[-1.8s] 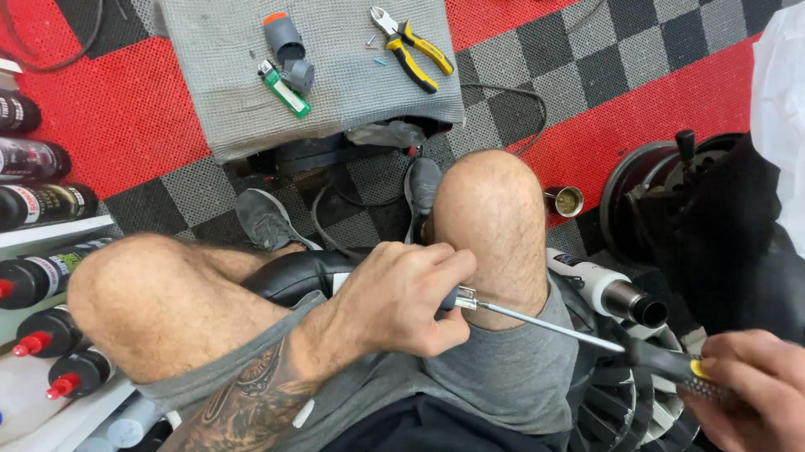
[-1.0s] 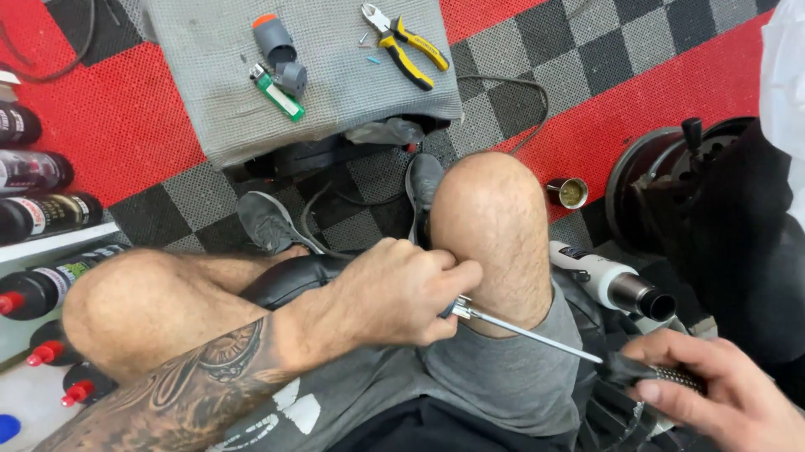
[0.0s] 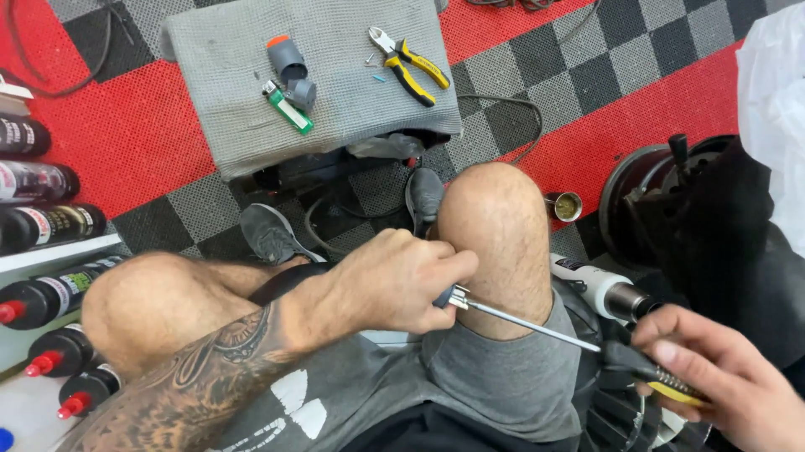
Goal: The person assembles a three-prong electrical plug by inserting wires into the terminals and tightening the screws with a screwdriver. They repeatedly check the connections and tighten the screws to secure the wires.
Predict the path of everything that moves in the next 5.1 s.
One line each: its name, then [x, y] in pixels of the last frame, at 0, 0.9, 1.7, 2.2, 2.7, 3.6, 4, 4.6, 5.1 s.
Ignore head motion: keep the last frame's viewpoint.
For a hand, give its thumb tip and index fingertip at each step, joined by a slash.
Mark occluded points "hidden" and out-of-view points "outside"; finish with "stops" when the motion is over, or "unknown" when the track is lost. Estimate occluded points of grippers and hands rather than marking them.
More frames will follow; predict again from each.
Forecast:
black and yellow screwdriver: [604, 352] [606, 347] [607, 349] [595, 350] [592, 339] [584, 346] [583, 343] [596, 357] [585, 344]
left hand: [451, 308]/[446, 275] [441, 307]/[442, 279] [441, 317]/[444, 291] [437, 307]/[436, 279] [434, 313]/[433, 285] [424, 318]/[426, 302] [427, 317]/[430, 295] [432, 329]/[435, 306] [443, 312]/[435, 290]
right hand: [655, 352]/[646, 343] [653, 377]/[646, 364] [657, 375]/[642, 368] [631, 406]/[638, 358] [634, 368]/[612, 349] [636, 373]/[625, 356] [620, 397]/[621, 347] [630, 394]/[635, 358] [615, 379]/[609, 364]

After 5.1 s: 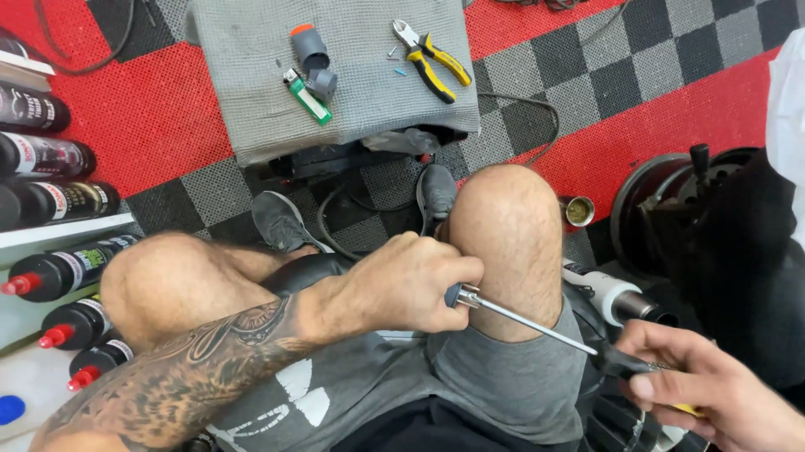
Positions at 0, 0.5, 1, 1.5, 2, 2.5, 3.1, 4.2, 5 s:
black and yellow screwdriver: [599, 354] [597, 352] [603, 361] [600, 363] [592, 359] [585, 350] [593, 351] [525, 250] [469, 185]
grey and orange corded three-prong plug: [444, 291] [441, 290] [443, 291] [441, 296] [434, 293] [434, 288] [438, 289] [407, 181] [414, 180]
left hand: [458, 312]/[451, 290] [455, 315]/[450, 294] [452, 313]/[447, 296] [450, 315]/[452, 300] [444, 316]/[444, 300] [447, 307]/[442, 286] [451, 309]/[447, 285] [404, 146]/[416, 175] [424, 185]/[397, 160]
right hand: [629, 392]/[622, 377] [628, 390]/[624, 361] [629, 400]/[635, 369] [631, 393]/[629, 373] [634, 398]/[623, 366] [618, 388]/[606, 350] [629, 388]/[616, 353] [510, 316]/[527, 273] [421, 234]/[462, 199]

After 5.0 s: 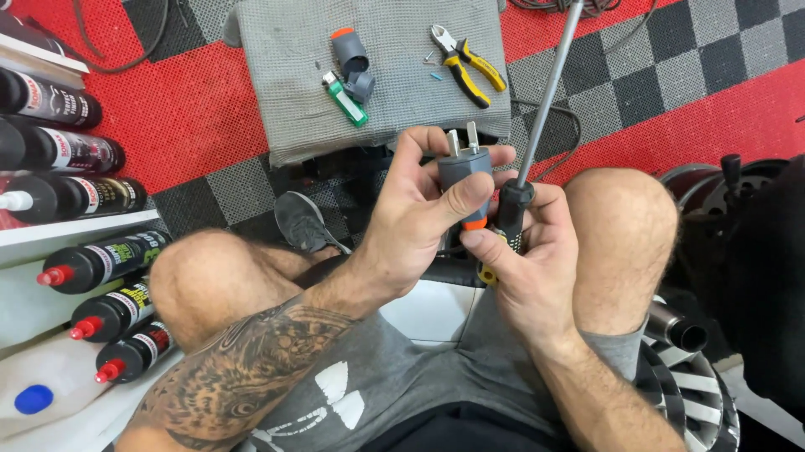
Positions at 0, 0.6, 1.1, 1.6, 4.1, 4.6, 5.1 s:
black and yellow screwdriver: [519, 186] [560, 206] [683, 267] [582, 248] [694, 433] [694, 433] [687, 401]
grey and orange corded three-prong plug: [467, 180] [486, 193] [501, 241] [518, 277] [507, 320] [504, 319] [499, 315]
left hand: [484, 184]/[450, 159] [511, 225]/[509, 164] [523, 278]/[552, 205] [522, 295]/[539, 253] [532, 343]/[537, 302] [526, 341]/[528, 301] [514, 330]/[517, 292]
right hand: [470, 233]/[510, 199] [509, 242]/[547, 220] [598, 306]/[641, 277] [536, 292]/[573, 264] outside/[750, 427] outside/[740, 424] unknown

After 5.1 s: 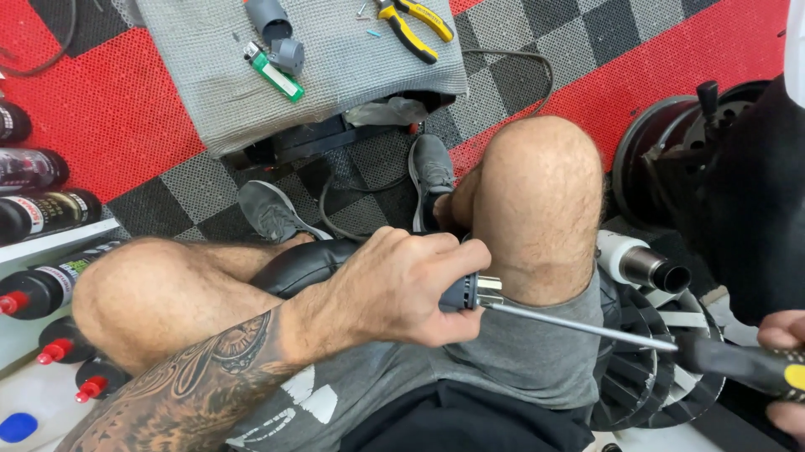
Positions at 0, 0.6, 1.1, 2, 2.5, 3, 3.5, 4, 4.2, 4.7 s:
black and yellow screwdriver: [666, 348] [654, 309] [633, 318] [609, 330] [605, 348] [611, 340] [605, 323] [608, 351] [604, 352] [602, 333]
grey and orange corded three-prong plug: [454, 293] [455, 295] [453, 299] [443, 286] [445, 290] [443, 284] [439, 276] [447, 302] stops
left hand: [471, 306]/[470, 265] [471, 314]/[464, 275] [467, 318]/[463, 277] [456, 306]/[448, 268] [459, 312]/[450, 264] [457, 308]/[448, 266] [458, 293]/[446, 262] [463, 317]/[463, 281] [459, 319]/[450, 290] [454, 319]/[449, 292]

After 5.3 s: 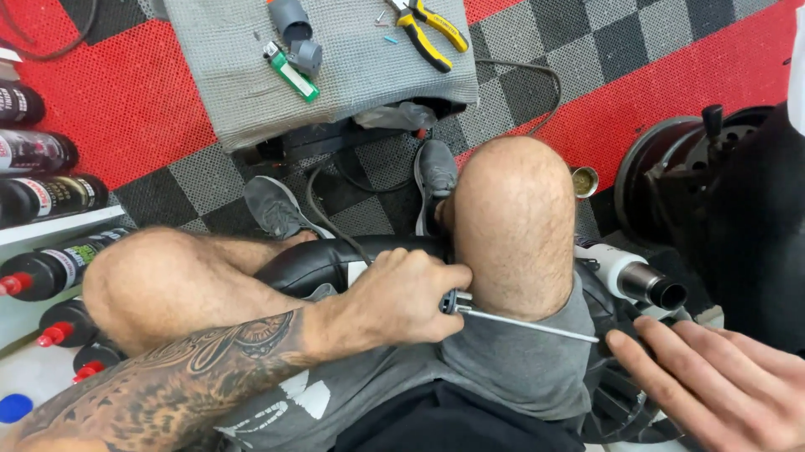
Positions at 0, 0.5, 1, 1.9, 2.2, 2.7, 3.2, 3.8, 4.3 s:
black and yellow screwdriver: [600, 340] [602, 334] [625, 329] [646, 296] [643, 292] [638, 286] [637, 288] [642, 295] [643, 298]
left hand: [452, 321]/[448, 294] [461, 308]/[446, 277] [459, 312]/[459, 286] [464, 317]/[465, 300] [461, 312]/[457, 298] [461, 314]/[461, 296] [458, 313]/[466, 294] [459, 314]/[462, 298] [459, 311]/[458, 296]
right hand: [650, 370]/[617, 333] [659, 351]/[630, 341] [761, 336]/[760, 291] [751, 325]/[761, 261] [798, 284]/[764, 258] [782, 293]/[753, 224] [792, 295]/[750, 232] [773, 337]/[795, 247] [777, 314]/[769, 248]

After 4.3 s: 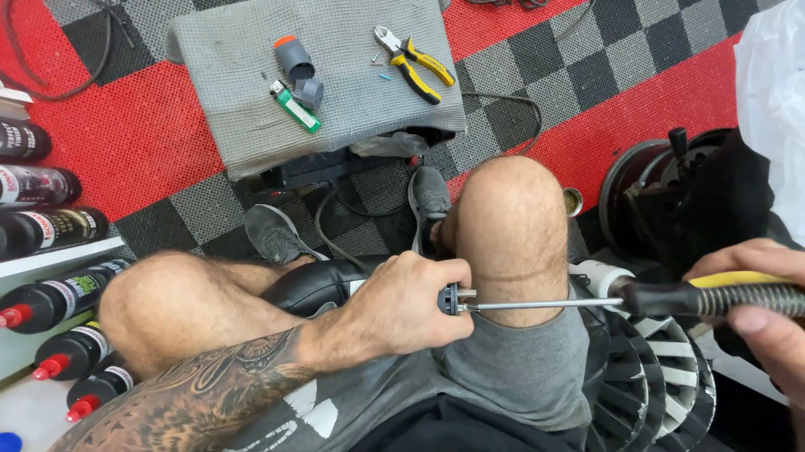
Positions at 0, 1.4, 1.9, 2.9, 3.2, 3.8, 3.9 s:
black and yellow screwdriver: [628, 301] [633, 310] [632, 311] [587, 412] [502, 422] stops
grey and orange corded three-prong plug: [443, 300] [444, 302] [445, 304] [441, 292] [457, 302] [461, 300] [463, 300]
left hand: [459, 316]/[458, 303] [458, 319]/[461, 301] [461, 322]/[463, 302] [466, 315]/[465, 294] [477, 326]/[484, 297] [487, 339]/[485, 284] [490, 344]/[490, 285]
right hand: [744, 306]/[731, 249] [760, 341]/[782, 227] [748, 320]/[735, 270] [652, 432]/[649, 410] [533, 383]/[526, 356] [507, 313]/[507, 306] [512, 319]/[510, 310]

